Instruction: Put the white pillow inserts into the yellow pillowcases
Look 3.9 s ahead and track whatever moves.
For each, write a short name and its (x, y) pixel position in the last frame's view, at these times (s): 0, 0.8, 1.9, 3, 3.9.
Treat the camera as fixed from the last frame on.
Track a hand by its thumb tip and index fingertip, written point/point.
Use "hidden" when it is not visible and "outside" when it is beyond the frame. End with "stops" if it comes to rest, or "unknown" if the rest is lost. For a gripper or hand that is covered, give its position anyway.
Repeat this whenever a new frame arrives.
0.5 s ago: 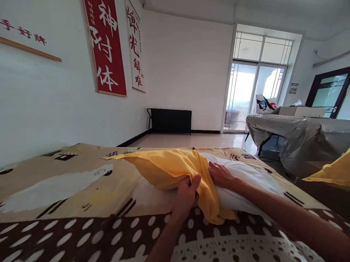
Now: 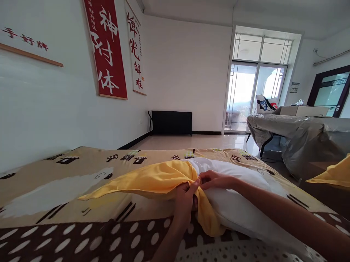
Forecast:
yellow pillowcase: (164, 178) (179, 189) (163, 211) (183, 192) (182, 189)
white pillow insert: (241, 195) (249, 194) (241, 195) (253, 201) (254, 202)
left hand: (200, 179)/(195, 193) (193, 185)/(196, 176) (193, 182)/(194, 188) (144, 186)/(134, 200) (151, 173)/(151, 172)
right hand: (201, 188)/(203, 187) (208, 163)/(211, 162) (223, 232)/(233, 228) (207, 162)/(208, 165) (210, 173)/(212, 177)

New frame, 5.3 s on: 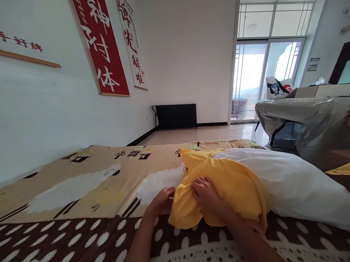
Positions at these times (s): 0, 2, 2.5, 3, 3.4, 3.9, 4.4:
yellow pillowcase: (224, 186) (229, 182) (231, 181) (233, 181) stops
left hand: (181, 187)/(181, 193) (190, 180)/(189, 186) (190, 179)/(193, 180) unknown
right hand: (194, 190)/(194, 193) (194, 192)/(195, 194) (201, 184)/(203, 187) (199, 180)/(199, 184) (201, 179)/(202, 184) (201, 178)/(203, 186) (201, 176)/(203, 183)

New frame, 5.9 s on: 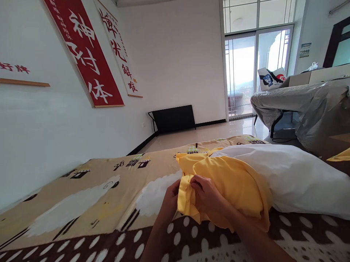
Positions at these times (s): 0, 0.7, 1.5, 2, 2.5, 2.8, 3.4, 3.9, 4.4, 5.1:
left hand: (189, 192)/(191, 182) (187, 187)/(187, 188) (189, 186)/(188, 188) (188, 187)/(187, 187) (188, 187)/(189, 186) (186, 186)/(187, 186) (189, 189)/(187, 188) (192, 193)/(193, 186) (189, 196)/(193, 189) (190, 192)/(192, 183)
right hand: (192, 183)/(193, 189) (192, 185)/(192, 192) (194, 185)/(193, 190) (184, 208)/(191, 199) (193, 195)/(193, 198) (195, 193)/(196, 203) (192, 190)/(194, 196) (193, 188)/(194, 194) (193, 185)/(195, 190) (191, 189)/(191, 192)

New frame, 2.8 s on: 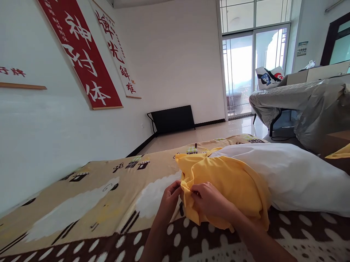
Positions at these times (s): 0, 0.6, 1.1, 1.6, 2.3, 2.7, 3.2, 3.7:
left hand: (185, 187)/(186, 187) (188, 190)/(187, 188) (191, 194)/(192, 187) (188, 197)/(193, 190) (189, 192)/(191, 184) (187, 189)/(190, 186) (189, 187)/(189, 188) (187, 189)/(185, 189)
right hand: (194, 194)/(196, 204) (191, 191)/(194, 197) (192, 189)/(193, 194) (192, 186)/(194, 190) (190, 190)/(190, 193) (190, 188)/(192, 191) (189, 188)/(193, 190) (191, 185)/(195, 189)

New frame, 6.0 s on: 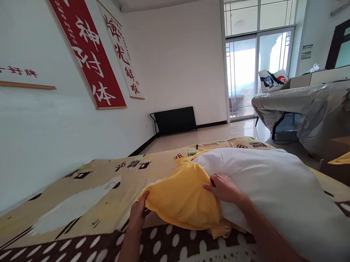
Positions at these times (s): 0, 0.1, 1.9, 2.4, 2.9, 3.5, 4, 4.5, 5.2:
yellow pillowcase: (185, 196) (184, 196) (178, 208) (178, 207) (167, 200) (145, 186) (139, 189) (145, 195) (160, 193)
white pillow insert: (265, 193) (265, 193) (254, 214) (254, 207) (250, 176) (238, 190) (241, 212) (255, 210) (260, 199)
left hand: (153, 193)/(150, 197) (154, 194)/(151, 197) (124, 204)/(123, 201) (121, 203)/(120, 203) unknown
right hand: (205, 184)/(214, 190) (201, 189)/(208, 192) (208, 174)/(212, 175) (222, 167)/(227, 168) (233, 112)/(236, 120) (225, 193)/(229, 193) (206, 204)/(192, 180) (193, 216)/(187, 206) (198, 185)/(195, 182)

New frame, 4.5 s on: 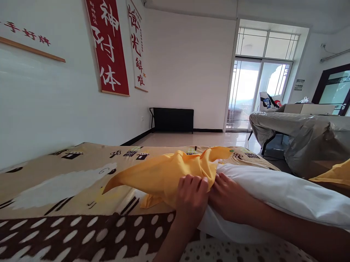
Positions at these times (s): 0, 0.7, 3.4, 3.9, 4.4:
yellow pillowcase: (170, 175) (179, 177) (202, 170) (202, 173) (210, 156)
white pillow insert: (262, 196) (266, 190) (248, 207) (255, 222) (219, 206)
left hand: (205, 183)/(207, 183) (212, 196)/(222, 196) unknown
right hand: (209, 198)/(202, 191) (211, 175)/(206, 174) (238, 234)/(228, 234) (217, 243)/(207, 230) (198, 199)/(193, 194)

